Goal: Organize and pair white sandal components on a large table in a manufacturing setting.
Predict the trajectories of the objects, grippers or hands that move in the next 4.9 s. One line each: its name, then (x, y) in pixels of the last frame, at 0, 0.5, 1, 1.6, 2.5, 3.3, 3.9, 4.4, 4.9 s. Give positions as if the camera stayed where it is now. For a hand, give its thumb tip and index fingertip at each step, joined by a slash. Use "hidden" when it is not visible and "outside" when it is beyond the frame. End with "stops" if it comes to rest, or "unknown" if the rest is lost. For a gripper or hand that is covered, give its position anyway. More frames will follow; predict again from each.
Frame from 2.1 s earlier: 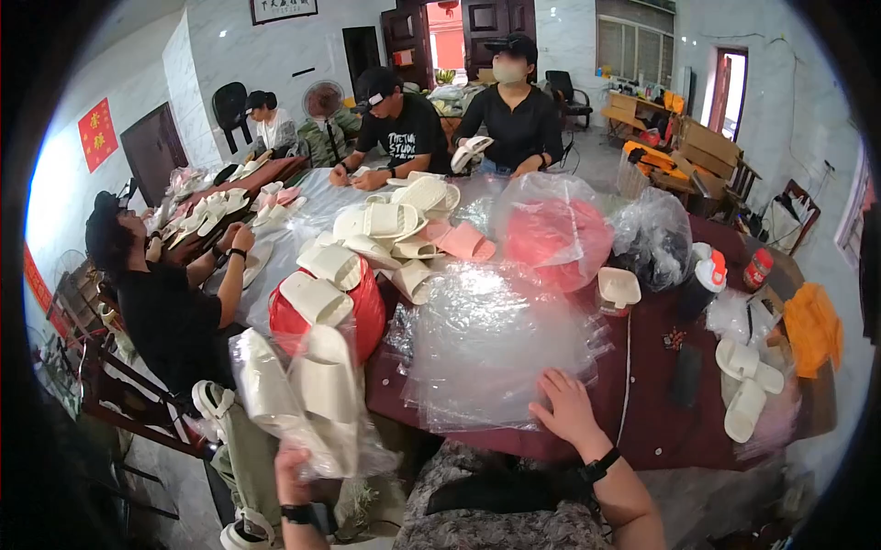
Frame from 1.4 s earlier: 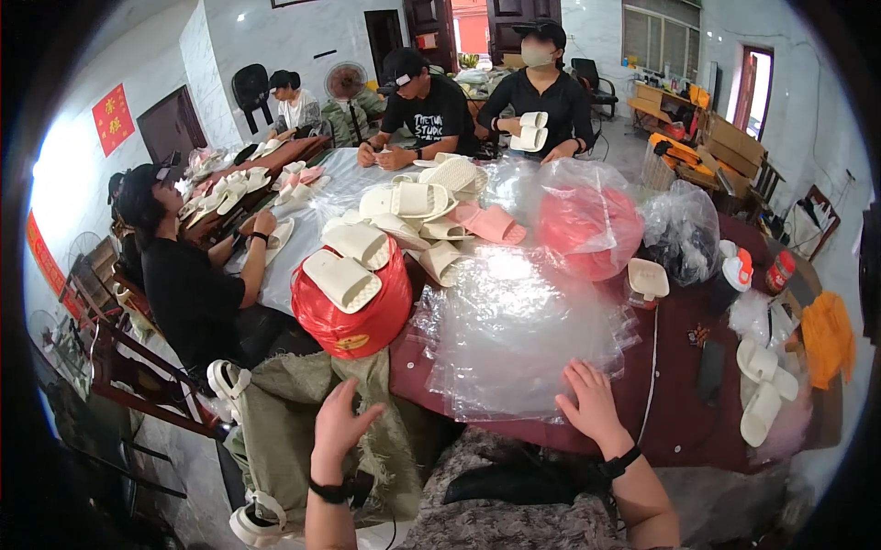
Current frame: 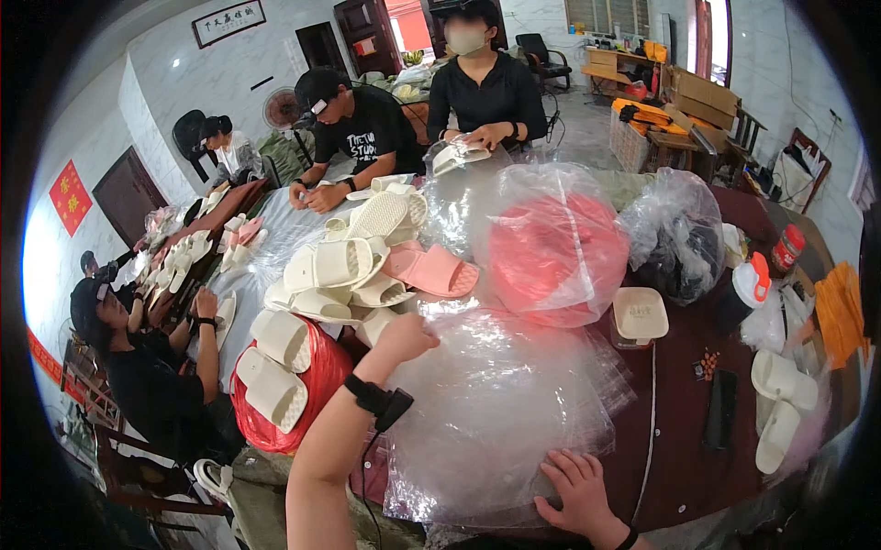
clear plastic bag: (496, 406) (406, 340) (456, 396) (487, 395) (485, 392) stops
white slide sandal: hidden hidden hidden hidden (294, 299) (294, 299) (338, 267) (288, 214) (550, 508)
white slide sandal: hidden hidden hidden hidden hidden hidden hidden (272, 171) (476, 506)
left hand: (436, 343)/(422, 337) (309, 336)/(321, 327) (429, 452)/(444, 443) outside (498, 470)/(485, 424) (382, 309)/(357, 291) (343, 267)/(334, 270) (269, 211)/(287, 204) (477, 420)/(491, 402)
right hand: (538, 500)/(546, 469) (564, 493)/(567, 484) (492, 481)/(469, 480) (544, 433)/(545, 431) (571, 464)/(588, 418) (515, 486)/(512, 461) (523, 488)/(525, 460) (521, 482)/(521, 456) (517, 480)/(520, 453)

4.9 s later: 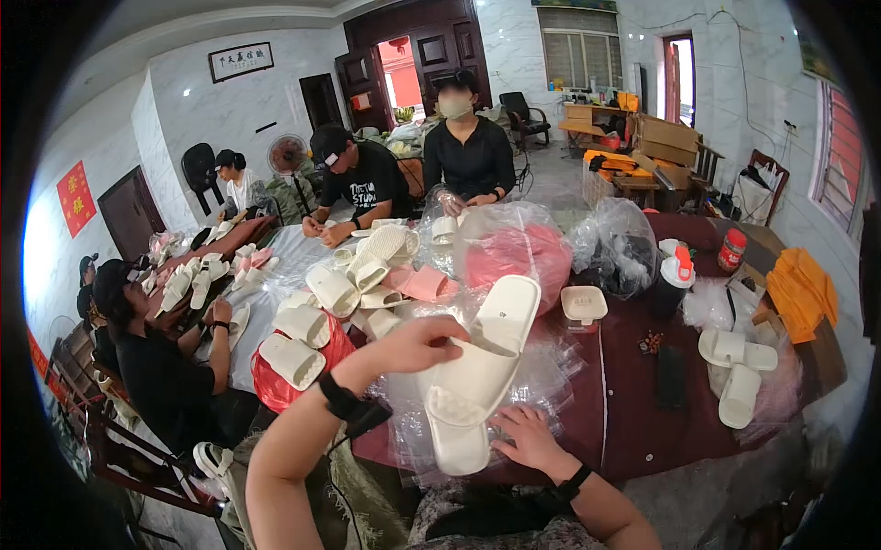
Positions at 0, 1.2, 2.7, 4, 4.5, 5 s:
clear plastic bag: (530, 385) (530, 385) (530, 385) (530, 385) (456, 392) (461, 383)
white slide sandal: (496, 337) (439, 368) (451, 389) (500, 451) (567, 443) (506, 507)
white slide sandal: (458, 433) (476, 409) (501, 393) (548, 413) (595, 384) (538, 456)
left hand: (455, 355)/(465, 344) (460, 393)/(423, 363) (466, 440)/(452, 410) (469, 469)/(459, 430) (457, 436)/(455, 428) (463, 449)/(456, 432)
right hand: (494, 445)/(495, 421) (495, 446)/(497, 423) (507, 401)/(525, 388) (526, 432)/(540, 432) (602, 424)/(594, 419) (529, 491)/(537, 483)

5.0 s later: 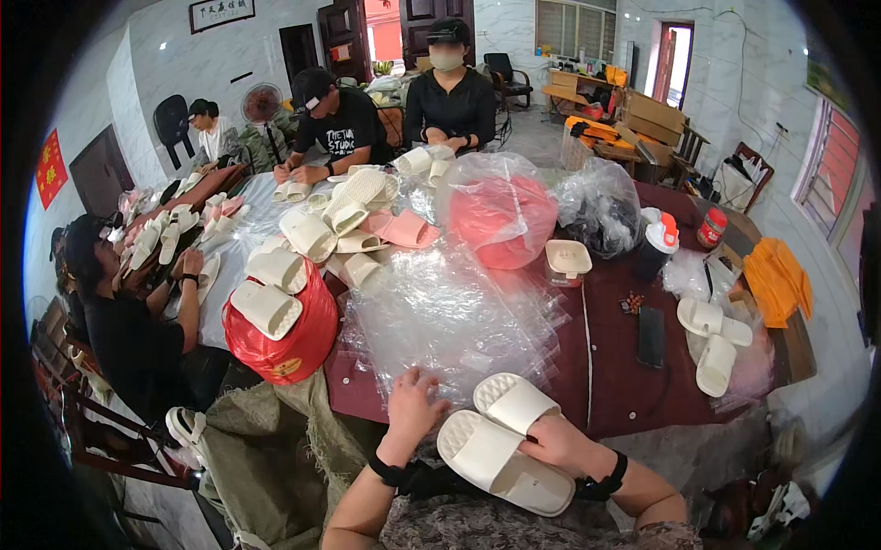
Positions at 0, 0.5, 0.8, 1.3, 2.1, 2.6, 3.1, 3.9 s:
white slide sandal: (501, 462) (509, 461) (491, 455) (486, 443) (481, 458) (488, 441) (467, 415) (429, 336)
white slide sandal: (523, 410) (533, 409) (514, 397) (514, 391) (506, 402) (519, 390) (506, 359) (472, 309)
left hand: (443, 402)/(436, 384) (436, 382)/(434, 375) (440, 388)/(440, 376) (452, 389)/(457, 371) (420, 364)/(424, 352) (438, 401)/(449, 378) (485, 386)/(493, 361) (451, 408)/(470, 385)
right hand: (516, 446)/(522, 438) (522, 446)/(533, 441) (508, 438)/(515, 432) (497, 425)/(511, 424) (494, 437)/(508, 435) (502, 425)/(517, 424) (486, 395)/(496, 394) (446, 319)/(459, 324)

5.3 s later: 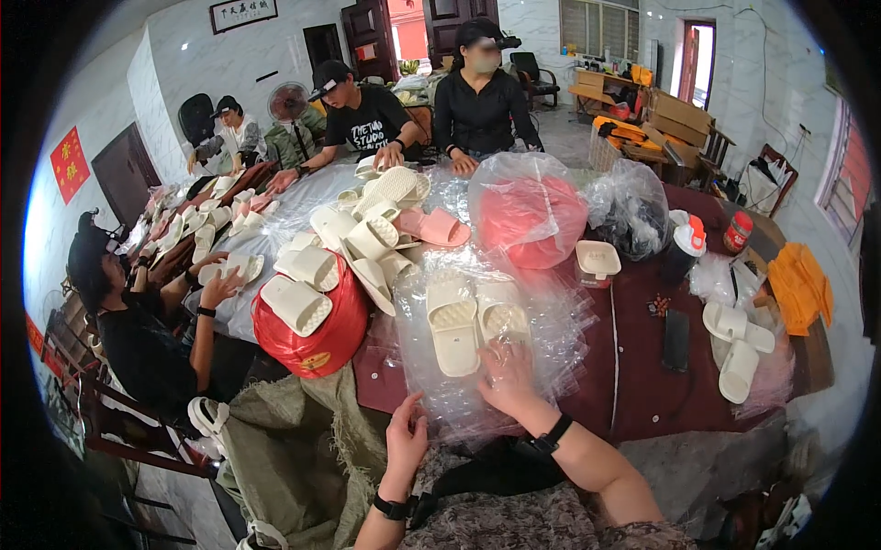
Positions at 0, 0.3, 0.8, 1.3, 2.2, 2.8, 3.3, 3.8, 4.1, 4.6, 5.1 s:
white slide sandal: (502, 318) (503, 318) (517, 349) stops
left hand: (422, 419)/(417, 393) (425, 418)/(421, 394) (422, 424)/(417, 399) (419, 418)/(430, 405) (417, 395)/(419, 399) (473, 407)/(473, 377) (477, 410)/(474, 377) unknown
right hand: (480, 380)/(482, 350) (502, 383)/(495, 349) (501, 401)/(507, 370) (559, 389)/(553, 372) (567, 377)/(570, 379) (565, 377)/(570, 378) (468, 430)/(467, 393) (529, 405)/(537, 373) (530, 399)/(542, 367) (518, 399)/(526, 372) unknown

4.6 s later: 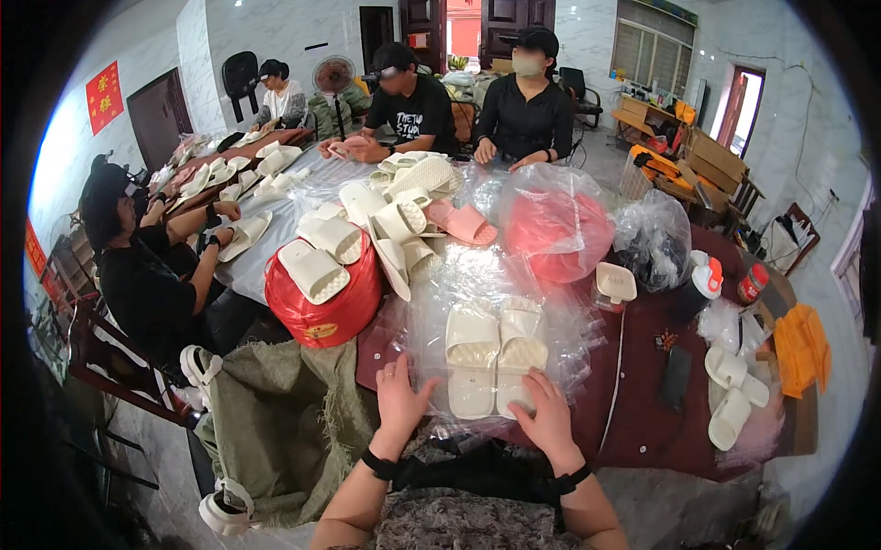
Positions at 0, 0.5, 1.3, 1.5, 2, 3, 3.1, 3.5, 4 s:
clear plastic bag: (496, 355) (495, 356) (495, 356) (490, 357) (469, 349) (291, 369) (246, 373) (295, 429) hidden
white slide sandal: (471, 357) (471, 357) (479, 361) (474, 360) (447, 362) (267, 382) (237, 377) (295, 433) hidden
white slide sandal: (522, 353) (522, 353) (528, 355) (520, 358) (499, 342) (316, 347) (270, 341) hidden hidden
left hand: (431, 380)/(406, 354) (436, 363)/(427, 353) (487, 385)/(479, 365) (467, 391)/(479, 381) (464, 404)/(468, 385) (298, 431)/(286, 404) (258, 423)/(250, 403) (297, 448)/(290, 438) (348, 417)/(345, 414)

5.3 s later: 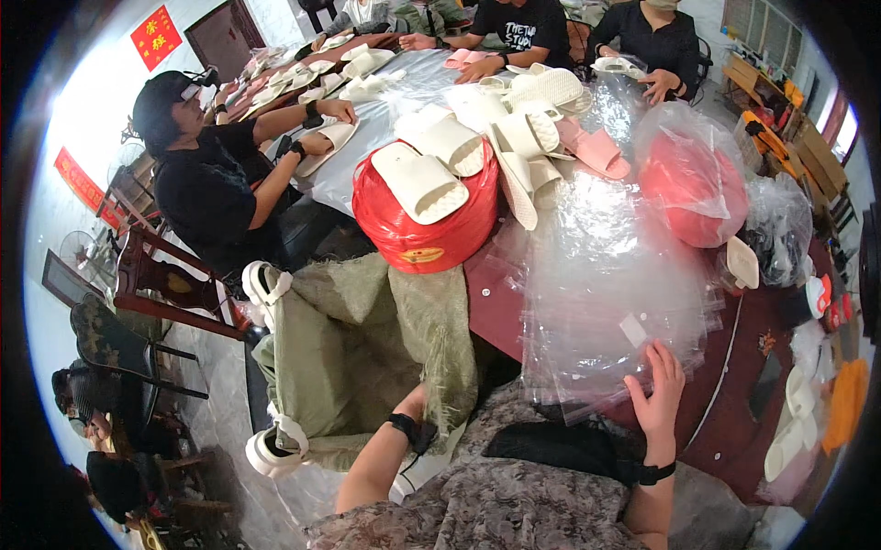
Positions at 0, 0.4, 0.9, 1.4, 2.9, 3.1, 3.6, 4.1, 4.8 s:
white slide sandal: (515, 186) (515, 186) (515, 186) (515, 186) (515, 186) (507, 169) (584, 72) (681, 252) (653, 266)
green woven sack: (365, 355) (365, 355) (371, 354) (359, 331) (360, 371) stops
left hand: (428, 371)/(438, 371) (359, 353)/(366, 354) (355, 341)/(357, 335) (300, 321)/(302, 301) (534, 214)/(488, 176) (509, 201)/(472, 169) (544, 139)/(525, 89) (629, 206)/(633, 190) (604, 342)/(584, 282)
right hand: (631, 381)/(652, 349) (633, 382)/(651, 350) (643, 382)/(661, 355) (637, 383)/(656, 355) (614, 375)/(637, 350) (612, 375)/(637, 348) (617, 374)/(640, 347) (621, 371)/(647, 346) (616, 373)/(630, 353)

